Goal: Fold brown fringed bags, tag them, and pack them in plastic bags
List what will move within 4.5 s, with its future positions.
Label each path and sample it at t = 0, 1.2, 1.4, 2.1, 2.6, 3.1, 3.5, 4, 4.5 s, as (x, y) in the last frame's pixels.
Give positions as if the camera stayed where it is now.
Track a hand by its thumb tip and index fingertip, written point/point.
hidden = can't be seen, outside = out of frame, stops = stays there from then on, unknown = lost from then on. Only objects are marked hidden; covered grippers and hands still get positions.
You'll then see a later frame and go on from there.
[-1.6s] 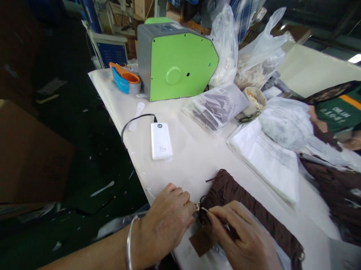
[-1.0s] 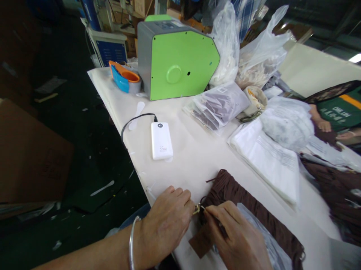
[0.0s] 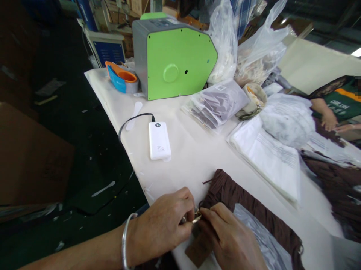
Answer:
brown zippered pouch with wrist strap: (247, 216) (267, 231) (271, 235) (271, 245) stops
brown cardboard hang tag: (199, 249) (202, 232) (202, 229) (202, 227) (207, 233) (197, 205) (198, 200) (200, 194) (188, 156)
left hand: (184, 223)/(191, 224) (198, 194)/(199, 195) (200, 196)/(201, 195) (195, 201)/(194, 204) (201, 195)/(198, 195) (202, 189)/(196, 191) (200, 197)/(201, 201) (199, 191)/(199, 192) (185, 151)/(185, 154)
right hand: (203, 219)/(199, 217) (208, 209)/(200, 205) (206, 201)/(200, 207) (208, 202)/(206, 207) (212, 218)/(215, 218) (202, 209)/(203, 214) (204, 201)/(204, 211) (210, 201)/(209, 203) (230, 207)/(225, 203)

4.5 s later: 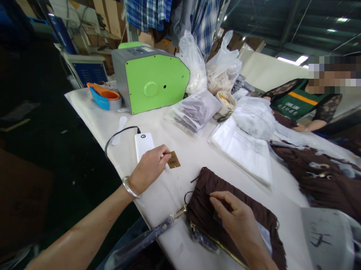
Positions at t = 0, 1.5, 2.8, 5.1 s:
brown zippered pouch with wrist strap: (232, 218) (244, 235) (252, 231) (232, 210)
left hand: (169, 156)/(169, 158) (123, 241)/(125, 232) (199, 186)/(197, 182) (194, 173)/(198, 175)
right hand: (212, 198)/(209, 196) (218, 240)/(211, 235) (257, 260)/(252, 240) unknown

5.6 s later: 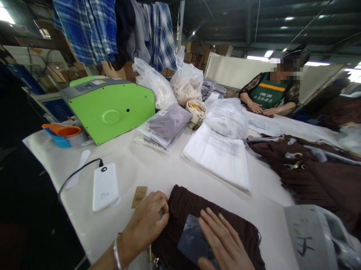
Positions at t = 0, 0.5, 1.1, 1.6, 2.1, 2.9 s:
brown zippered pouch with wrist strap: (203, 234) (201, 219) (204, 216) (207, 214) stops
left hand: (164, 213)/(167, 217) (162, 206)/(163, 206) (207, 165)/(210, 166) (213, 168)/(209, 166) (214, 171)/(215, 172) (220, 184)/(218, 177)
right hand: (196, 248)/(193, 218) (174, 216)/(171, 199) (227, 176)/(219, 174) (229, 173)/(227, 177) (225, 178)/(225, 181) (232, 183)/(232, 184)

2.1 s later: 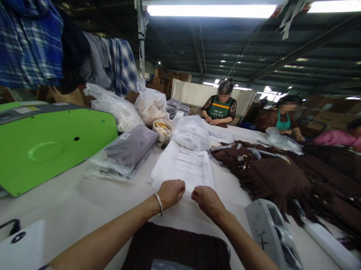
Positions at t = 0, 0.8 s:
left hand: (183, 192)/(184, 192) (189, 205)/(186, 197)
right hand: (193, 196)/(194, 199) (200, 200)/(200, 201)

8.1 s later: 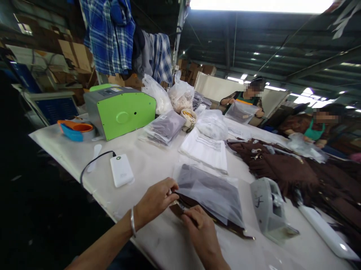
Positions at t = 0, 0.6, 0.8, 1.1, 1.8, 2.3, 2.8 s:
clear plastic bag with printed warning: (209, 193) (207, 190) (207, 191) (204, 192) (203, 192) (197, 193) (196, 192)
left hand: (176, 199)/(178, 195) (175, 190)/(177, 194) (171, 190)/(175, 192) (167, 191)/(167, 193) (214, 213)/(218, 209) (240, 224)/(238, 219) (238, 236)/(236, 220)
right hand: (183, 215)/(180, 219) (183, 191)/(185, 195) (182, 189)/(184, 189) (236, 232)/(239, 231) (251, 237)/(250, 235) (243, 224)/(247, 223) (245, 234)/(244, 234)

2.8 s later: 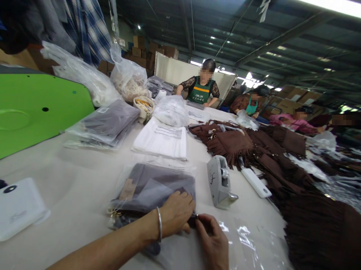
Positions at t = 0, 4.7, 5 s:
clear plastic bag with printed warning: (156, 191) (164, 197) (164, 197)
left hand: (192, 225)/(191, 209) (104, 223)/(103, 226) (108, 218)/(104, 225)

